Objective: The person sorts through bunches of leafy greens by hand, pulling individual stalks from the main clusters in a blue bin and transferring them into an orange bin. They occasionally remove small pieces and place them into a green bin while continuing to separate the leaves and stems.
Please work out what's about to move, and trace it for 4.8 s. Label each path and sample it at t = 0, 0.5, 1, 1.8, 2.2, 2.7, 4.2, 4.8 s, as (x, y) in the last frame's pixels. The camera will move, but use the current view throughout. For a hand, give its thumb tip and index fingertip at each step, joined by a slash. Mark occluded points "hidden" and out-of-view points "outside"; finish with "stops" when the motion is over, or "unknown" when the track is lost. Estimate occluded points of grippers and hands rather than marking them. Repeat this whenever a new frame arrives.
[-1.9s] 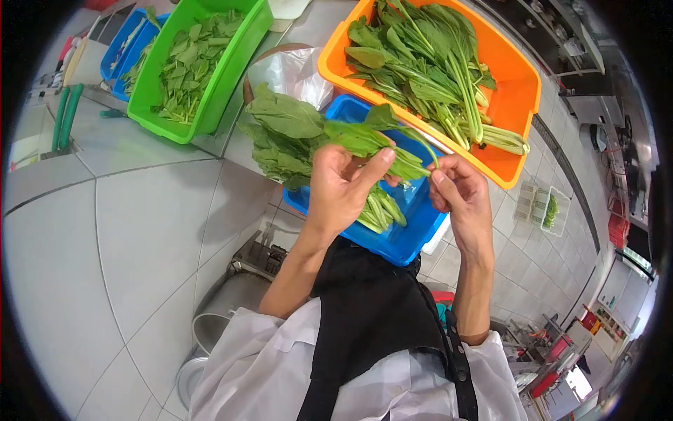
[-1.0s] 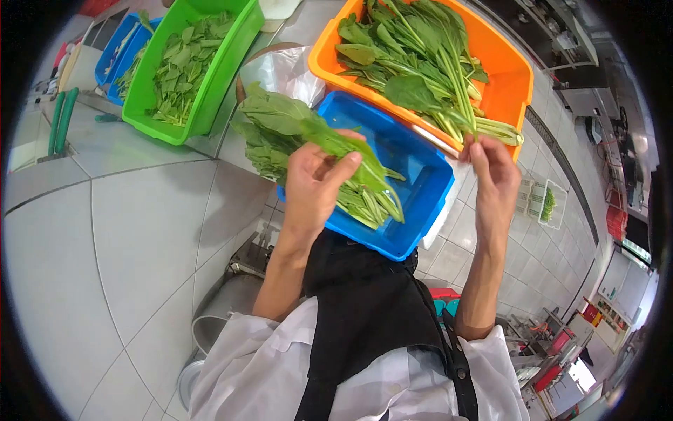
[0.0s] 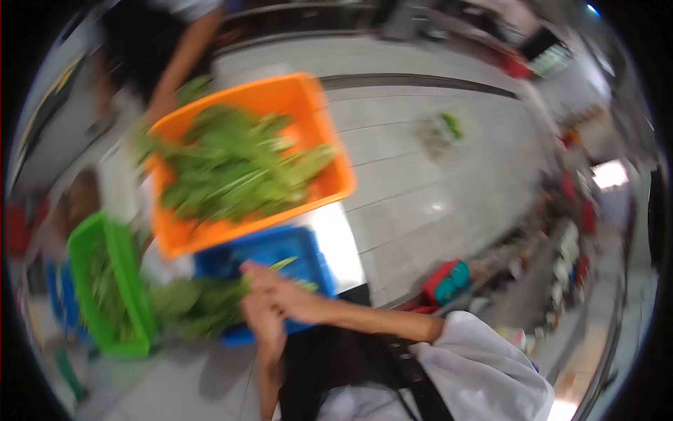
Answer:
light green leafy sprig: (250, 282) (82, 334) hidden hidden hidden hidden hidden hidden
slender branching leafy stalk: hidden hidden (231, 291) (215, 301) (204, 273) (215, 278) (222, 285) (200, 229)
left hand: (257, 283)/(274, 283) (77, 339)/(82, 338) (122, 291)/(122, 283) (235, 293)/(229, 287) (237, 302)/(228, 296) (207, 267)/(211, 249) (258, 298)/(256, 295) (130, 238)/(120, 240)
right hand: (263, 296)/(247, 267) (294, 248)/(281, 246) (290, 262)/(276, 252) (296, 266)/(296, 257) (345, 234)/(347, 226) (322, 262)/(320, 261) (331, 256)/(327, 250) (280, 191)/(270, 174)

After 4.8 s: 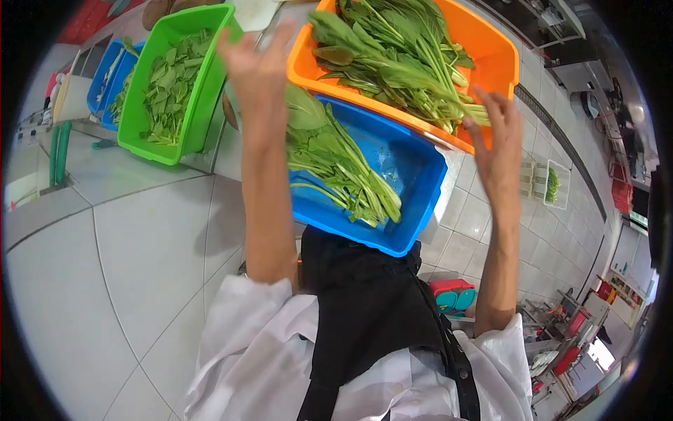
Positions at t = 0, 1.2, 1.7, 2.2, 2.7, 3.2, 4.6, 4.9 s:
large broad-leaved stalk of greens: hidden (370, 140) (367, 146) (358, 164) (355, 165) (351, 163) (355, 155) (351, 153)
left hand: (283, 23)/(259, 20) (358, 148)/(372, 143) (337, 150)/(342, 143) (316, 167)/(323, 157) (313, 168)/(333, 153) (319, 164)/(317, 148) (365, 173)/(364, 160) (355, 173)/(360, 156)
right hand: (476, 116)/(482, 95) (441, 200)/(427, 197) (421, 214)/(425, 206) (422, 219)/(426, 203) (422, 223)/(425, 202) (420, 219)/(426, 208) (415, 218)/(414, 212) (432, 209)/(428, 204)

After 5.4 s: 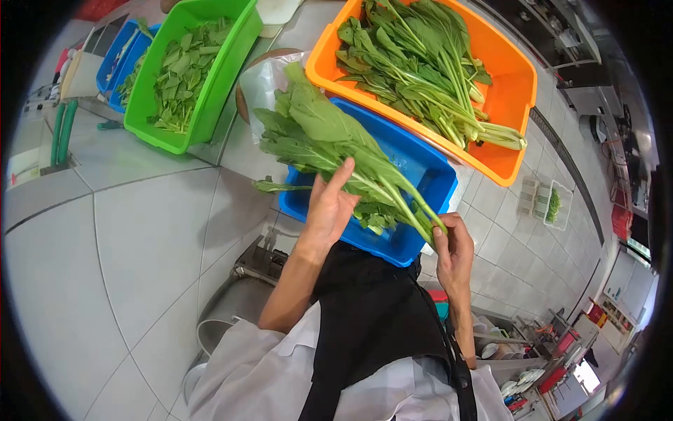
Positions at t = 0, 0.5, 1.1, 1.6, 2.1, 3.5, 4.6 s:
large broad-leaved stalk of greens: (366, 163) (365, 171) (414, 174) (403, 174) (384, 168) (379, 157) (372, 165)
left hand: (348, 160)/(351, 142) (367, 164)/(356, 145) (402, 206)/(403, 184) (402, 188)/(409, 184) (394, 191)/(393, 187) (404, 222)/(403, 214) (398, 246)/(392, 224)
right hand: (436, 229)/(435, 226) (423, 239)/(421, 225) (457, 206)/(436, 217) (443, 209)/(425, 211) (435, 192)/(428, 197) (435, 174)/(424, 174) (372, 200)/(375, 198)

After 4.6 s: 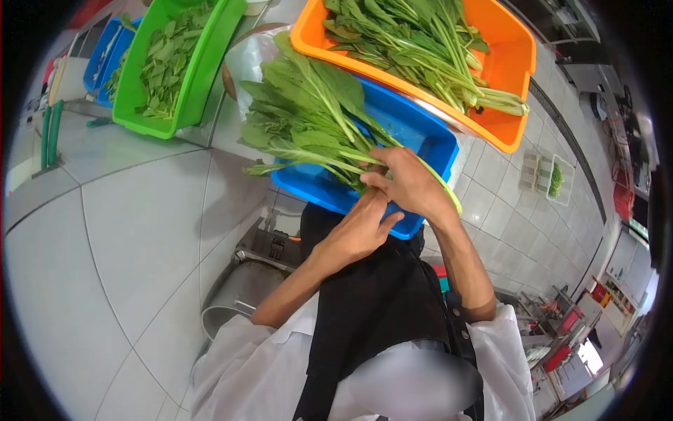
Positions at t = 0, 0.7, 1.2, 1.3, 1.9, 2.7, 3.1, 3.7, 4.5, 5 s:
large broad-leaved stalk of greens: (368, 135) (372, 123) (376, 126) (376, 126) (376, 126) (376, 126) (388, 137) (476, 36) (424, 51) (424, 51)
long-stemmed leafy stalk: hidden hidden hidden hidden hidden hidden hidden hidden (347, 115) (416, 118)
single dark green leaf: hidden (271, 177) (269, 223) (265, 239) (291, 171) hidden hidden hidden hidden hidden
left hand: (398, 216)/(392, 194) (376, 167)/(368, 160) (270, 123)/(282, 138) (234, 143)/(252, 154) (198, 120)/(214, 123) (333, 142)/(342, 141) (355, 145)/(362, 151) (413, 28)/(411, 38) (370, 169)/(363, 162) (382, 145)/(386, 142)
right hand: (368, 168)/(371, 166) (393, 163)/(398, 160) (421, 115)/(408, 137) (318, 28)/(299, 47) (283, 172)/(285, 160) (406, 147)/(424, 107) (436, 180)/(436, 167) (543, 113)/(539, 99) (404, 160)/(403, 164) (496, 192)/(479, 185)

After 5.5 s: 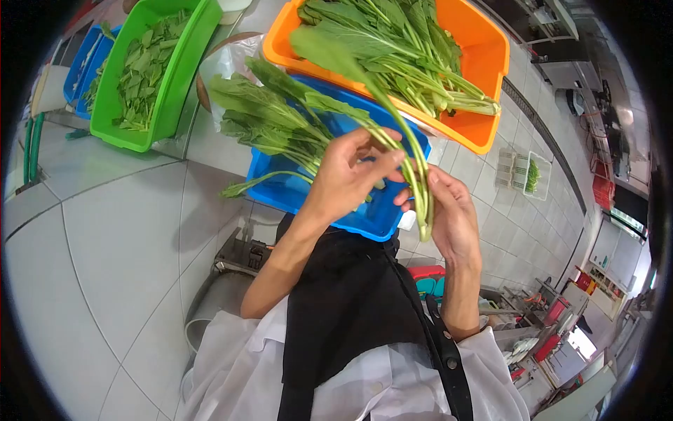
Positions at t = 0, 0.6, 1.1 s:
long-stemmed leafy stalk: (368, 111) (345, 120) (326, 131)
left hand: (397, 155)/(399, 142) (314, 105)/(327, 93) (275, 94)/(318, 81)
right hand: (431, 171)/(407, 163) (418, 193)/(405, 185) (419, 203)/(406, 186)

